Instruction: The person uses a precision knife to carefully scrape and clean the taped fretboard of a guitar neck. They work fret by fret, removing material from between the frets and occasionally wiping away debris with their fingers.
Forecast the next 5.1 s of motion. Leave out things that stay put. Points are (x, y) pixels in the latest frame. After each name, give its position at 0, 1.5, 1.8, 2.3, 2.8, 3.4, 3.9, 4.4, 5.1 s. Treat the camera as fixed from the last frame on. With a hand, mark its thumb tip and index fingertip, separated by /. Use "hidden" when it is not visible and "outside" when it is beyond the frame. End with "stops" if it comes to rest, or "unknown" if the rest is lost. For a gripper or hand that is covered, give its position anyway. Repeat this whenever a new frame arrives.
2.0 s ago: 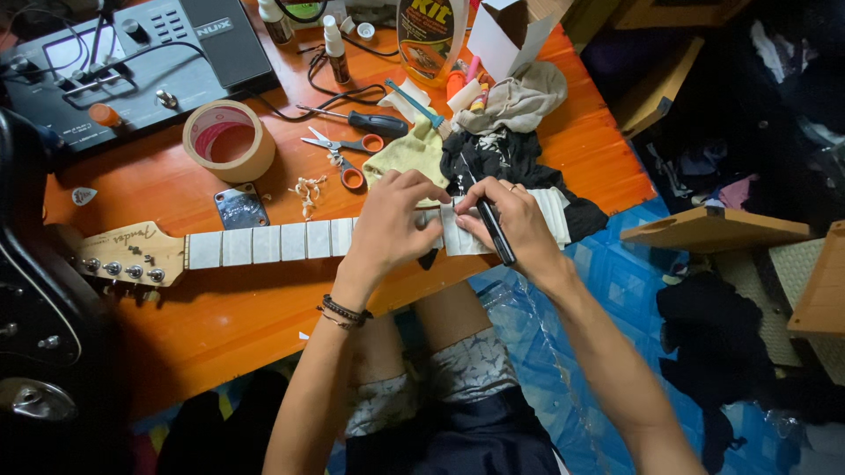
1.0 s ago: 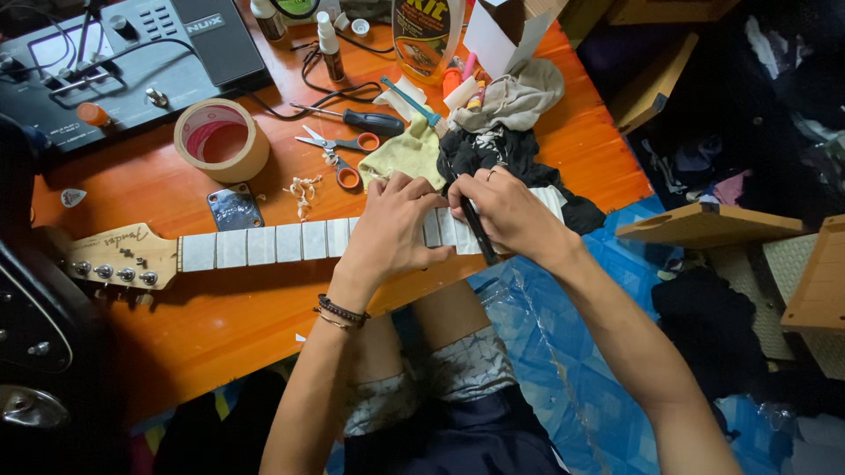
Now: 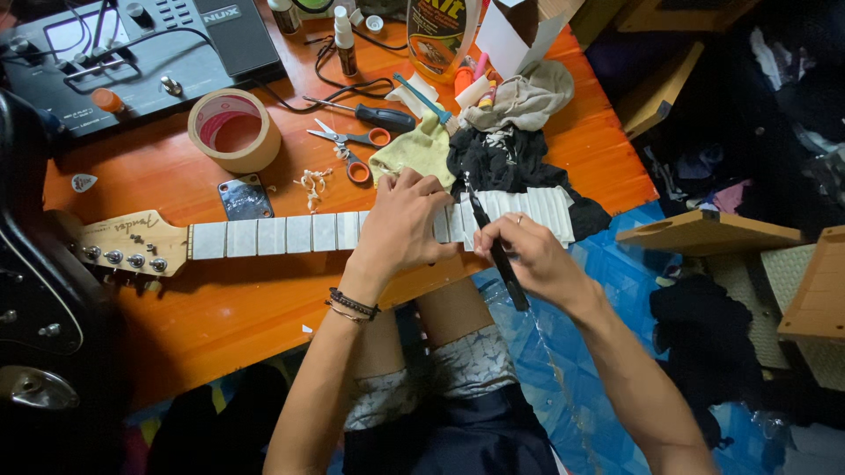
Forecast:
black precision knife: (498, 253) (579, 346) (569, 345) (565, 346) (552, 348) (532, 363) (543, 360) (558, 362) (568, 364)
small scrap of masking tape: hidden hidden hidden hidden hidden (496, 352) hidden hidden (318, 176)
left hand: (459, 250)/(450, 207) (458, 256)/(452, 201) (436, 246)/(458, 215) (452, 279)/(443, 232) (453, 290)/(452, 261) (502, 362)/(501, 341) (427, 329)/(432, 326) (306, 187)/(311, 169) (323, 170)/(316, 170)
right hand: (475, 253)/(480, 251) (549, 338)/(572, 339) (541, 339)/(562, 337) (538, 341)/(559, 340) (525, 342)/(547, 341) (503, 353)/(529, 358) (511, 351)/(537, 353) (530, 349)/(554, 351) (536, 350)/(563, 354)

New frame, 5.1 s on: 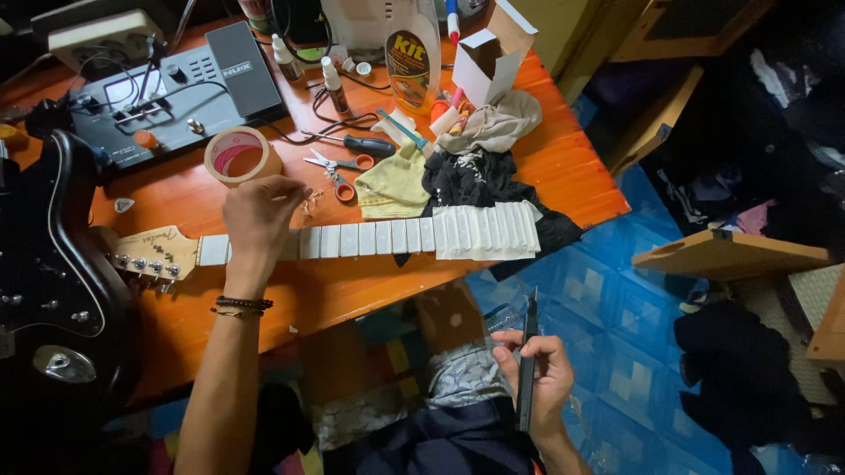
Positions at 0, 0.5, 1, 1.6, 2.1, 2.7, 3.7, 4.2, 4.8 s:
black precision knife: (528, 363) (529, 359) (533, 357) (538, 345) (525, 267) (485, 252) (462, 267) (452, 271) (454, 280)
small scrap of masking tape: (306, 194) hidden hidden hidden (286, 203) stops
left hand: (309, 189)/(303, 189) (303, 190)/(300, 172) (305, 177)/(278, 194) (263, 185)/(267, 185) (426, 236)/(429, 221) (427, 235)/(433, 218) (430, 241)/(434, 211) stops
right hand: (499, 350)/(523, 353) (502, 347)/(521, 348) (508, 344)/(523, 343) (512, 324)/(512, 316) (496, 244)/(496, 237) (462, 228)/(462, 224) (447, 239)/(447, 240) (440, 242)/(438, 243) (441, 250)/(438, 250)

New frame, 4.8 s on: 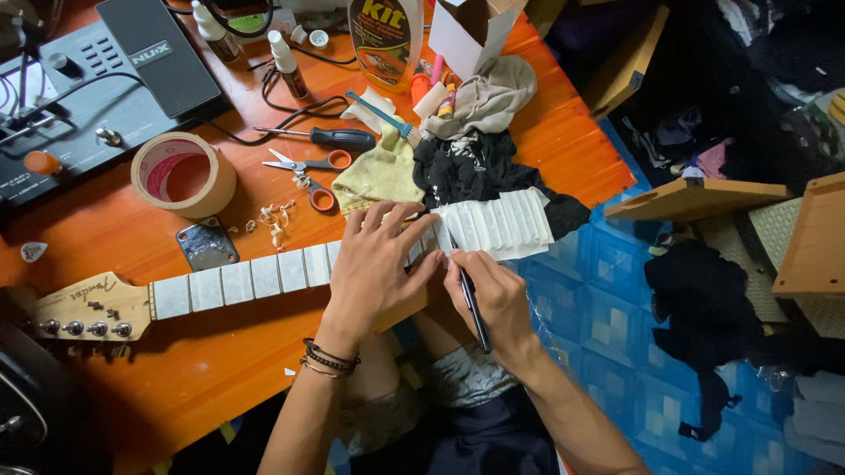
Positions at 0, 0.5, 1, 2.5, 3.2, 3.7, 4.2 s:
black precision knife: (470, 297) (477, 315) (482, 334) (533, 352) (513, 159) (452, 136) (444, 135)
left hand: (435, 254)/(436, 218) (437, 254)/(436, 219) (439, 255)/(439, 218) (439, 257)/(427, 215) (446, 257)/(425, 214) (446, 248)/(417, 211) (447, 251)/(418, 214)
right hand: (450, 262)/(448, 264) (457, 279)/(454, 279) (461, 292)/(457, 295) (506, 319)/(509, 310) (472, 193)/(474, 189) (438, 194)/(442, 185) (434, 195)/(437, 185)

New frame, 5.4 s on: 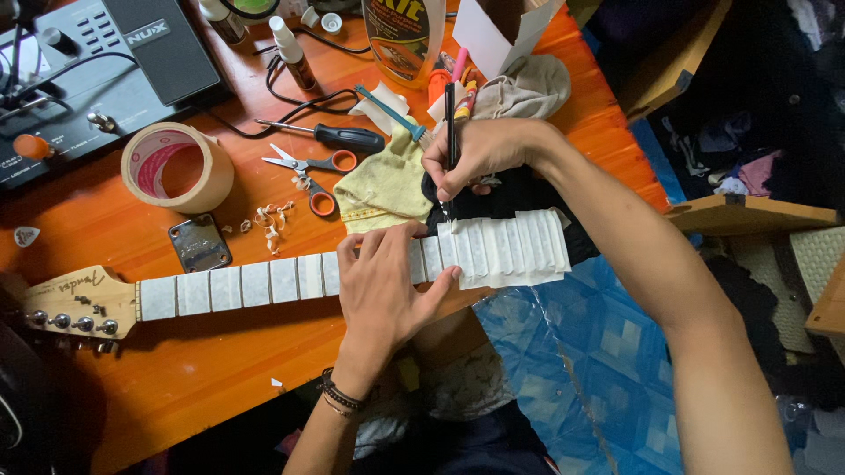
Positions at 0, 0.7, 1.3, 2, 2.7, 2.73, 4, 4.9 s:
black precision knife: (450, 145) (453, 137) (491, 135) (549, 268) (503, 300) (502, 300) (483, 315) (478, 320)
left hand: (452, 273)/(423, 233) (453, 271)/(433, 222) (448, 273)/(441, 236) stops
right hand: (438, 204)/(444, 191) (438, 193)/(443, 185) (447, 172)/(445, 161) (503, 241)/(501, 225) (471, 261)/(469, 257) (471, 261)/(469, 258) (458, 270)/(459, 270) (454, 274)/(454, 272)

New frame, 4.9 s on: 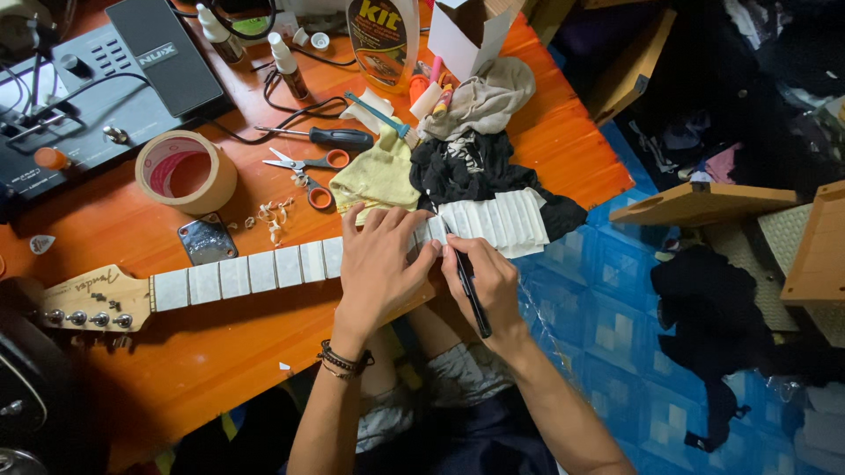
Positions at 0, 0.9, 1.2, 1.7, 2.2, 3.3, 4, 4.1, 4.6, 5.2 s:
black precision knife: (469, 286) (470, 290) (472, 295) (477, 314) (481, 327) (481, 334) (487, 341) (488, 342) (486, 337) (483, 336)
right hand: (444, 247)/(444, 245) (443, 251)/(445, 248) (446, 257)/(448, 254) (449, 271)/(451, 268) (453, 284)/(453, 278) (456, 289)/(453, 286) (460, 300)/(459, 295) (460, 300)/(459, 297) (463, 290)/(460, 286) (460, 290)/(458, 285)

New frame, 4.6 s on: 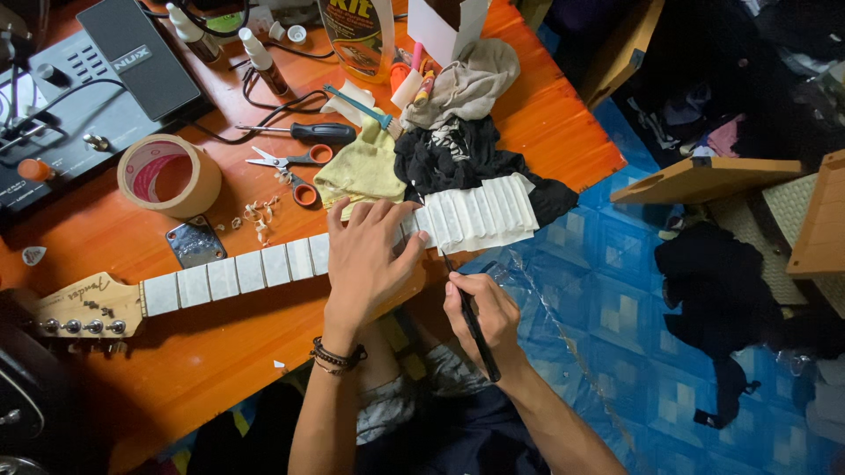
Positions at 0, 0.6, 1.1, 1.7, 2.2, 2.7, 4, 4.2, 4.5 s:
black precision knife: (474, 327) (472, 326) (473, 326) (472, 324) (470, 323) (467, 322) (506, 281) (507, 265) (524, 217)
left hand: (422, 235)/(416, 209) (423, 235)/(415, 211) (423, 234)/(415, 210) (423, 232)/(416, 209) (424, 233)/(414, 210) (423, 235)/(415, 211) (430, 249)/(434, 246) stops
right hand: (450, 281)/(446, 277) (447, 281)/(445, 277) (448, 280)/(446, 277) (446, 279)/(447, 277) (445, 278)/(443, 273) (445, 279)/(441, 275) (464, 252)/(474, 245) (470, 243)/(470, 236) (479, 206)/(482, 187)

